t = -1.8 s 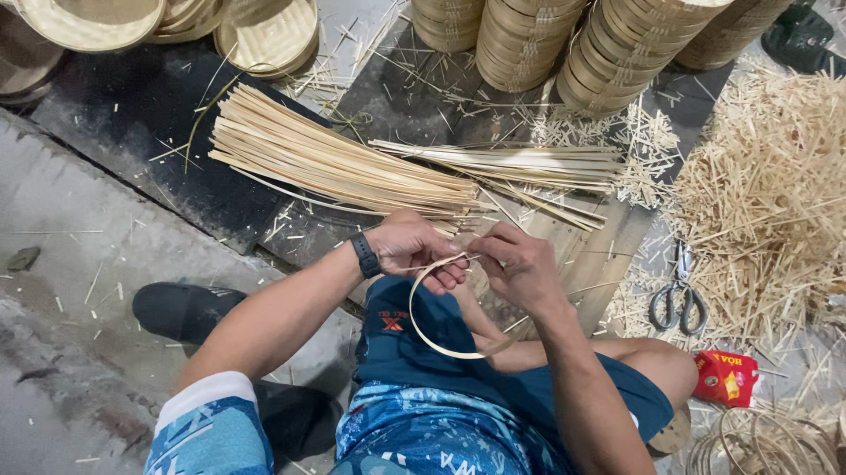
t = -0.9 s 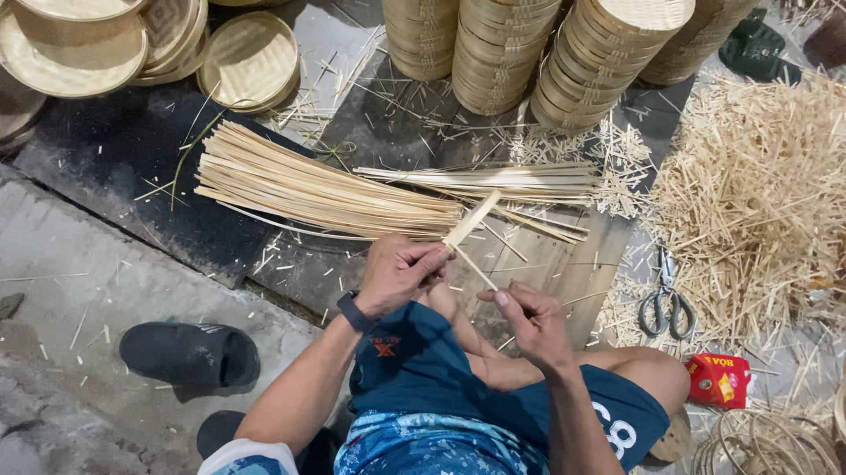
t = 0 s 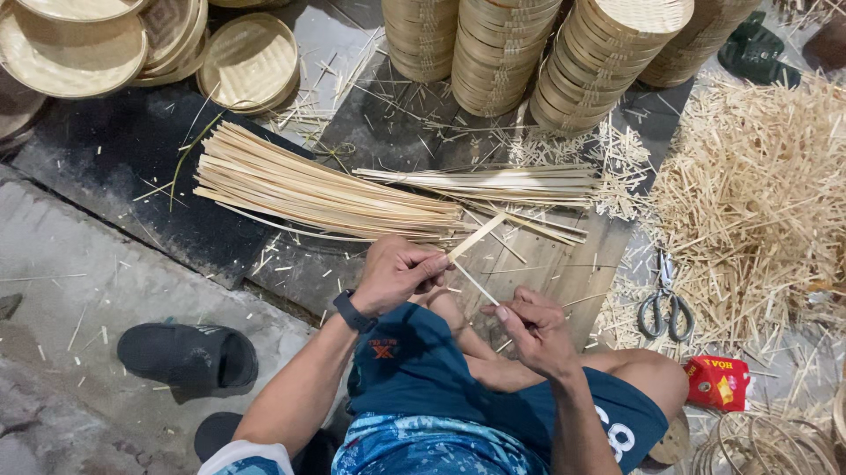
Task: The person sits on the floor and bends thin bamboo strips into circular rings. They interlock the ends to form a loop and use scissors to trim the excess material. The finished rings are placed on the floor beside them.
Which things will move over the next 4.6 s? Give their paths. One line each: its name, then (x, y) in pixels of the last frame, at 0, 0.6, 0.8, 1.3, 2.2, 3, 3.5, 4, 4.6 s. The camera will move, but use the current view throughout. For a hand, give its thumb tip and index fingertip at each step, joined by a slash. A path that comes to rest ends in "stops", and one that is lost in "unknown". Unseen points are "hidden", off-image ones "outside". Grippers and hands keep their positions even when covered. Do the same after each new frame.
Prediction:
bamboo strip ring: (476, 236) (516, 289) (517, 288) (501, 257) (506, 258) (524, 222) (563, 229) (567, 259) (528, 259)
thin bamboo binding strip: (477, 285) (478, 284) (477, 277) (496, 249) (512, 246) (520, 261) (524, 270) (532, 301) (547, 311)
left hand: (440, 260)/(449, 272) (476, 299)/(480, 309) (477, 300)/(486, 301) (482, 278)/(486, 275) (490, 304)/(500, 298) (493, 305)/(507, 281) (523, 301)/(536, 276) (522, 275)/(521, 285) (504, 300)/(520, 292)
right hand: (502, 311)/(489, 306) (480, 275)/(484, 286) (485, 264)/(488, 269) (511, 297)/(509, 296) (507, 307)/(506, 296) (520, 304)/(522, 296) (550, 300)/(552, 292) (546, 312)/(543, 305) (528, 306)/(533, 288)

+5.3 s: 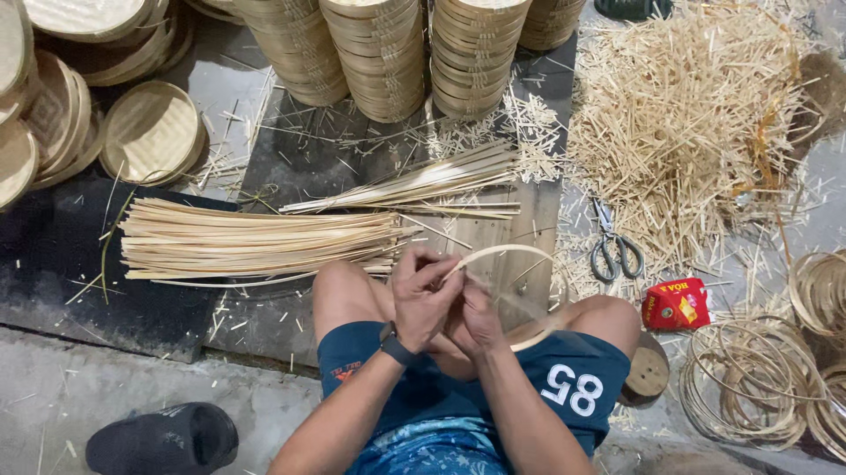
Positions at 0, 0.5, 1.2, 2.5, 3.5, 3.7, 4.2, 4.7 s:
bamboo strip ring: (506, 297) (483, 335) (434, 324) (414, 302) (436, 251) (453, 321) (441, 355) (434, 352)
thin bamboo binding strip: (502, 293) (440, 235) (435, 238) (410, 327) hidden hidden (443, 297) (462, 290)
left hand: (462, 269)/(457, 255) (439, 290)/(447, 284) (444, 269)/(447, 277) (399, 291)/(403, 281) (426, 278)/(424, 268) (427, 272)/(431, 283) (442, 249)/(450, 294) (432, 273)/(437, 283)
right hand: (458, 275)/(444, 262) (444, 287)/(446, 280) (459, 277)/(458, 271) (409, 343)/(428, 360) (482, 295)/(475, 289) (475, 280)/(472, 264) (444, 299)/(442, 289) (456, 292)/(459, 285)

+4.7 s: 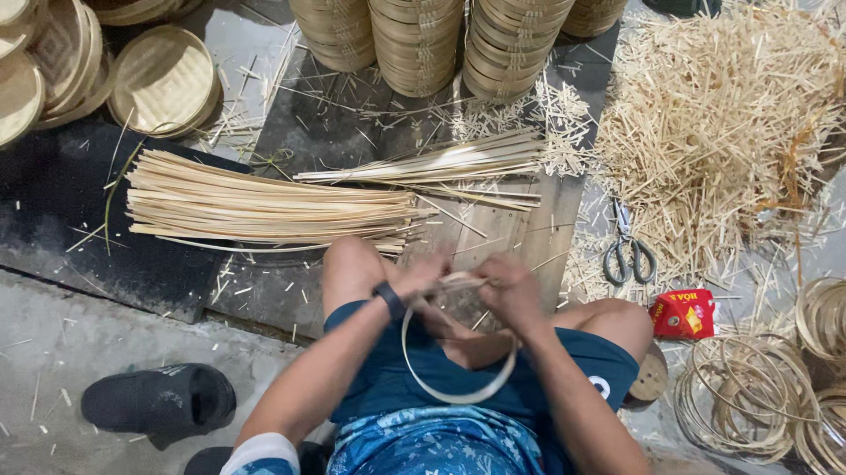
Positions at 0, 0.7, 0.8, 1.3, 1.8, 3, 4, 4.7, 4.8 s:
bamboo strip ring: (459, 340) (497, 222) stops
bamboo strip ring: (249, 248) (296, 242) (290, 242) (309, 268) (416, 314) (389, 306) (426, 319) (433, 261) (426, 259)
left hand: (454, 255)/(456, 265) (288, 228)/(297, 235) (291, 228)/(293, 238) (306, 257)/(298, 245) (277, 235)/(296, 238) (411, 287)/(402, 298) (406, 293)/(412, 309) (374, 263)/(390, 273) (365, 264)/(382, 274)
right hand: (479, 279)/(482, 272) (486, 281)/(486, 290) (481, 279)/(480, 288) (486, 267)/(483, 269) (507, 251)/(527, 226) (429, 310)/(407, 291) (445, 284)/(458, 287) (505, 278)/(498, 277) (533, 278)/(526, 272)

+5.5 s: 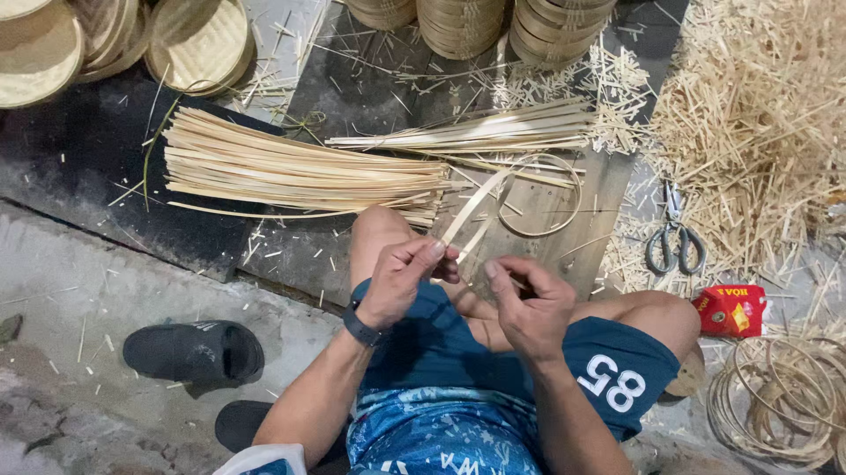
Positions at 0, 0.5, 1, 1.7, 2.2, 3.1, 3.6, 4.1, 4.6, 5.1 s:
bamboo strip ring: (473, 218) (471, 220) (504, 255) (481, 237) (534, 292) (532, 259) (484, 209) (570, 279) (480, 214) (443, 243)
thin bamboo binding strip: (509, 273) (482, 266) (466, 260) (481, 296) (485, 281) (556, 250) (529, 271) (505, 289) (483, 305) (467, 281)
left hand: (435, 248)/(454, 256) (444, 255)/(457, 263) (463, 278)/(469, 292) (461, 263)/(463, 275) (485, 311)/(494, 314) (480, 295)/(492, 299) (472, 272)/(483, 265) (510, 302)/(520, 310) (456, 256)/(462, 242) (390, 264)/(389, 257)
right hand: (496, 270)/(498, 267) (487, 269)/(491, 270) (455, 290)/(470, 261) (489, 290)/(487, 286) (475, 253)/(463, 269) (495, 243)/(492, 238) (488, 271)/(489, 258) (505, 253)/(492, 262) (465, 269)/(462, 266) (395, 259)/(385, 254)

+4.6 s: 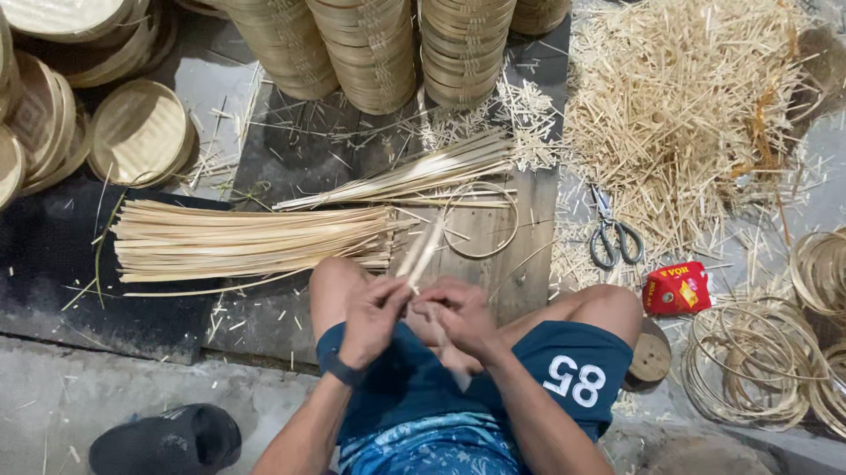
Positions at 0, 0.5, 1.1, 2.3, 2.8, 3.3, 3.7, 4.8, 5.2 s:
bamboo strip ring: (424, 253) (396, 286) (367, 344) (389, 281) (411, 302) (415, 266) (386, 246) (448, 301) (448, 364)
thin bamboo binding strip: (443, 336) (424, 317) (402, 294) hidden (419, 331) (408, 337) (428, 363) (415, 327) (411, 318)
left hand: (410, 295)/(413, 281) (349, 314)/(348, 308) (382, 309)/(389, 305) (364, 278)/(361, 274) (384, 305)/(389, 289) (396, 294)/(395, 284) (409, 310)/(415, 304) (410, 293)/(410, 281) (415, 313)/(418, 317)
right hand: (420, 306)/(417, 303) (355, 310)/(345, 307) (394, 310)/(395, 306) (434, 279)/(426, 289) (403, 322)/(414, 341) (414, 359)/(432, 367) (459, 327)/(465, 357) (479, 303)/(472, 291) (435, 325)/(434, 310)

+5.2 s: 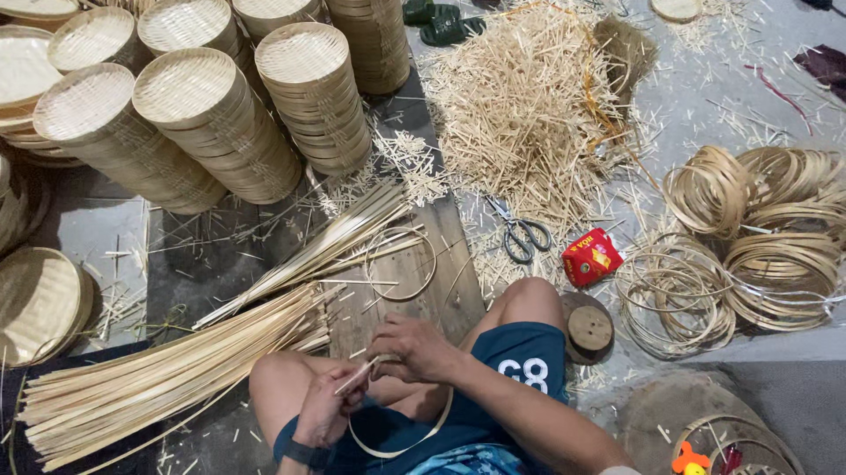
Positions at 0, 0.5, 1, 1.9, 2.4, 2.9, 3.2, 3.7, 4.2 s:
bamboo strip ring: (399, 406) (389, 409) (359, 392) (346, 373) (358, 354) (356, 280) stops
flat bamboo strip: (192, 427) (192, 427) (192, 427) (192, 427) (192, 427) (188, 437) (210, 429) (338, 352) (276, 418)
left hand: (360, 371)/(366, 374) (340, 332)/(358, 369) (344, 348)/(354, 366) (324, 350)/(344, 364) (312, 354)/(318, 352) (252, 395)/(242, 387) (267, 384)/(266, 369) (220, 466)/(222, 462) (115, 449)/(96, 450)
right hand: (374, 375)/(367, 361) (357, 379)/(354, 367) (372, 344)/(378, 340) (397, 328)/(395, 329) (417, 310)/(420, 318) (415, 329)/(419, 337) (392, 323)/(391, 323) (438, 269)/(443, 258) (376, 275)/(382, 250)

